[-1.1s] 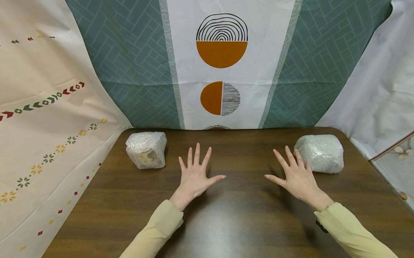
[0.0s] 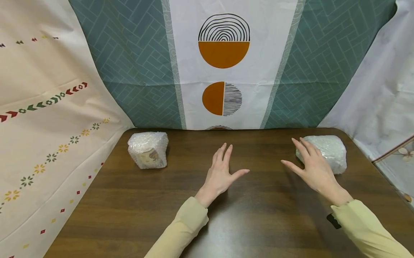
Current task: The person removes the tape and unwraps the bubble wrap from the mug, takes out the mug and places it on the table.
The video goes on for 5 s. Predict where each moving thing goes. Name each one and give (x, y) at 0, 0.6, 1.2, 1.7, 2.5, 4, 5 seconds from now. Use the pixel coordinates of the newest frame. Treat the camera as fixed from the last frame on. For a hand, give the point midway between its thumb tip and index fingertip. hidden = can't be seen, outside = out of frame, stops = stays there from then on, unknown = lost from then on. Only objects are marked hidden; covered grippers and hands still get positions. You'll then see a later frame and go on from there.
left hand: (238, 157) (253, 158) (262, 156) (267, 156) (278, 156) (305, 162) (313, 163)
right hand: (287, 152) (299, 146) (310, 144) (324, 143) (341, 146) (344, 150) (342, 151)

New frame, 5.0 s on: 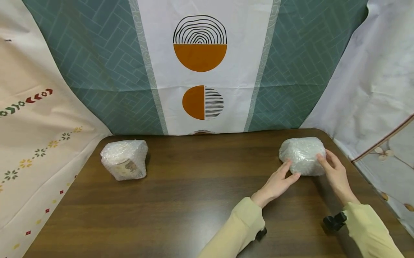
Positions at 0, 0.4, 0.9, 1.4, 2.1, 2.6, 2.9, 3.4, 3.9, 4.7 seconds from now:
pale green bubble-wrapped mug: (303, 156) (302, 156) (299, 158) (295, 160) (291, 161) (287, 162) (285, 162) (282, 163) (278, 164) (269, 165)
left hand: (295, 167) (295, 167) (291, 170) (287, 172) (282, 173) (278, 174) (274, 173) (271, 173) (267, 173) (259, 173)
right hand: (322, 152) (321, 154) (318, 156) (314, 157) (309, 158) (305, 159) (301, 160) (297, 160) (293, 161) (283, 163)

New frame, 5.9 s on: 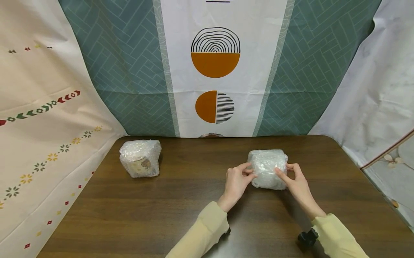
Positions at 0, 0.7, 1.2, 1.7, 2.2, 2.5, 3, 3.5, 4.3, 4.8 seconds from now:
pale green bubble-wrapped mug: (268, 169) (261, 171) (256, 171) (250, 172) (244, 173) (241, 173) (237, 175) (234, 175) stops
left hand: (253, 169) (247, 171) (240, 171) (234, 172) (229, 173) (225, 175) (220, 176) (217, 178) (216, 175) (216, 174)
right hand: (280, 168) (272, 170) (266, 172) (259, 173) (254, 175) (251, 175) (246, 177) (243, 179) (250, 172) (246, 170)

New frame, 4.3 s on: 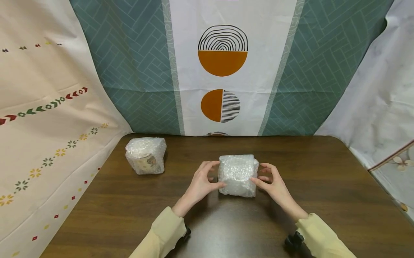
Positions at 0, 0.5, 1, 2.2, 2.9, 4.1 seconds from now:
right hand: (256, 172) (252, 170) (249, 171) (253, 172) (250, 179) (247, 178)

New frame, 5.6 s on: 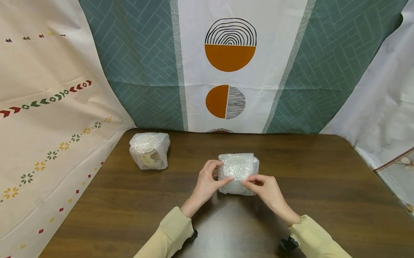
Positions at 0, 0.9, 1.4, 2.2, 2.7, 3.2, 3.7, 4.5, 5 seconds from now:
right hand: (242, 184) (241, 186) (241, 187) (245, 189) (242, 190) stops

